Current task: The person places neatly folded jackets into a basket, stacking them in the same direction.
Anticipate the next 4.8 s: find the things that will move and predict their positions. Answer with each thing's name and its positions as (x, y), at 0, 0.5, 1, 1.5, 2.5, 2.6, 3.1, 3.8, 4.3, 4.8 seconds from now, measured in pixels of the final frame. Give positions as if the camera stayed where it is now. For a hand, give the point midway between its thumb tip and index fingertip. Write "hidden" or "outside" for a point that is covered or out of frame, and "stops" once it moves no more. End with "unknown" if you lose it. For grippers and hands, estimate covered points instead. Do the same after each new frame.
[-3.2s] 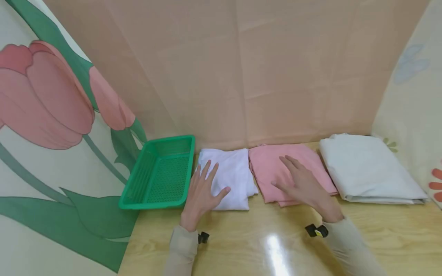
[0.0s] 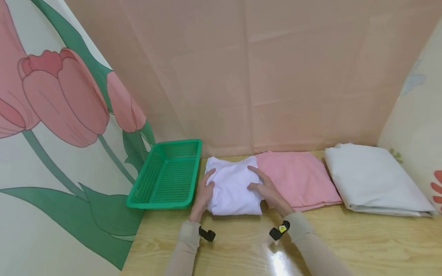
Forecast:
folded lavender jacket: (233, 186) (232, 180) (226, 171) (212, 163) (177, 160) (174, 161) (166, 162) (164, 168) (167, 176) (168, 179)
left hand: (222, 175) (221, 168) (215, 158) (199, 150) (165, 146) (162, 146) (154, 148) (153, 156) (160, 165) (164, 173)
right hand: (257, 176) (257, 168) (251, 158) (237, 148) (202, 147) (200, 148) (190, 150) (187, 157) (188, 166) (185, 174)

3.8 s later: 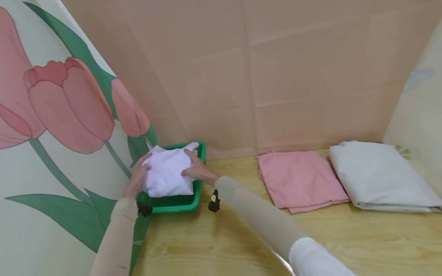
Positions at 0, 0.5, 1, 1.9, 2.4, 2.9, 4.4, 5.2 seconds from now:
folded lavender jacket: (169, 171) (172, 179) (173, 182) (174, 181) (177, 182) (180, 181) (175, 184) (175, 184)
left hand: (158, 159) (164, 168) (169, 176) (171, 169) (175, 166) (183, 163) (221, 160) (240, 160)
right hand: (191, 160) (192, 169) (189, 176) (190, 171) (199, 164) (211, 160) (273, 152) (297, 153)

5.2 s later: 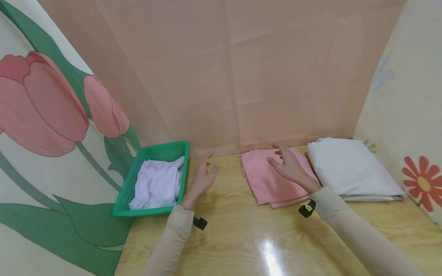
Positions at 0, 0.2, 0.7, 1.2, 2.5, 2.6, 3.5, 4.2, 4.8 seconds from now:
folded pink jacket: (278, 176) (278, 176) (278, 176) (278, 176) (275, 179) (274, 179) (275, 182) (273, 182) (273, 185)
left hand: (223, 158) (229, 159) (240, 163) (249, 170) (258, 174) (259, 174) (261, 178) (257, 180) (262, 182)
right hand: (278, 150) (283, 152) (292, 158) (297, 164) (294, 175) (295, 174) (299, 172) (298, 174) (297, 176)

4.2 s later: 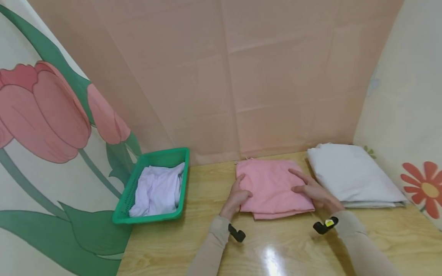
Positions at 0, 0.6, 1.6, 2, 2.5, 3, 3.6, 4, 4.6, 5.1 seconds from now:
folded pink jacket: (273, 187) (272, 190) (262, 181) (255, 181) (245, 177) (234, 176) (222, 173) (209, 174) (190, 176) (177, 175)
left hand: (257, 185) (262, 188) (245, 177) (239, 175) (228, 173) (217, 170) (206, 167) (194, 167) (176, 168) (162, 168)
right hand: (299, 179) (298, 182) (289, 172) (282, 170) (271, 167) (262, 164) (250, 162) (239, 163) (222, 164) (208, 164)

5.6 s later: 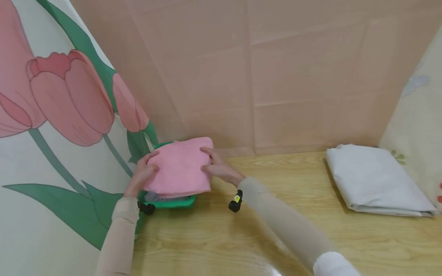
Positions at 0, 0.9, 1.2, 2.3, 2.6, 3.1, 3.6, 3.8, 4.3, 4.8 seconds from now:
folded pink jacket: (179, 167) (168, 171) (168, 172) (173, 175) (174, 174) (174, 174) (169, 176) stops
left hand: (165, 158) (151, 162) (151, 162) (164, 170) (160, 167) (161, 162) (169, 159) (176, 159) (189, 159) (202, 158)
right hand: (209, 158) (197, 164) (197, 163) (199, 180) (200, 181) (203, 173) (213, 169) (219, 168) (233, 166) (251, 163)

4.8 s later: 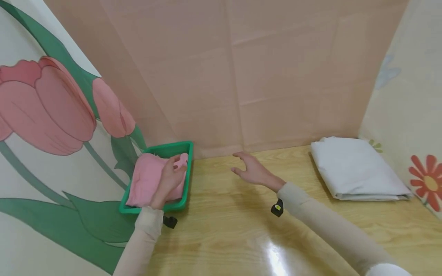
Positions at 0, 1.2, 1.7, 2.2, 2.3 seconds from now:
left hand: (191, 160) (229, 160) (243, 156) (256, 154) (260, 153)
right hand: (241, 162) (281, 156) (299, 152) (324, 148) (330, 147)

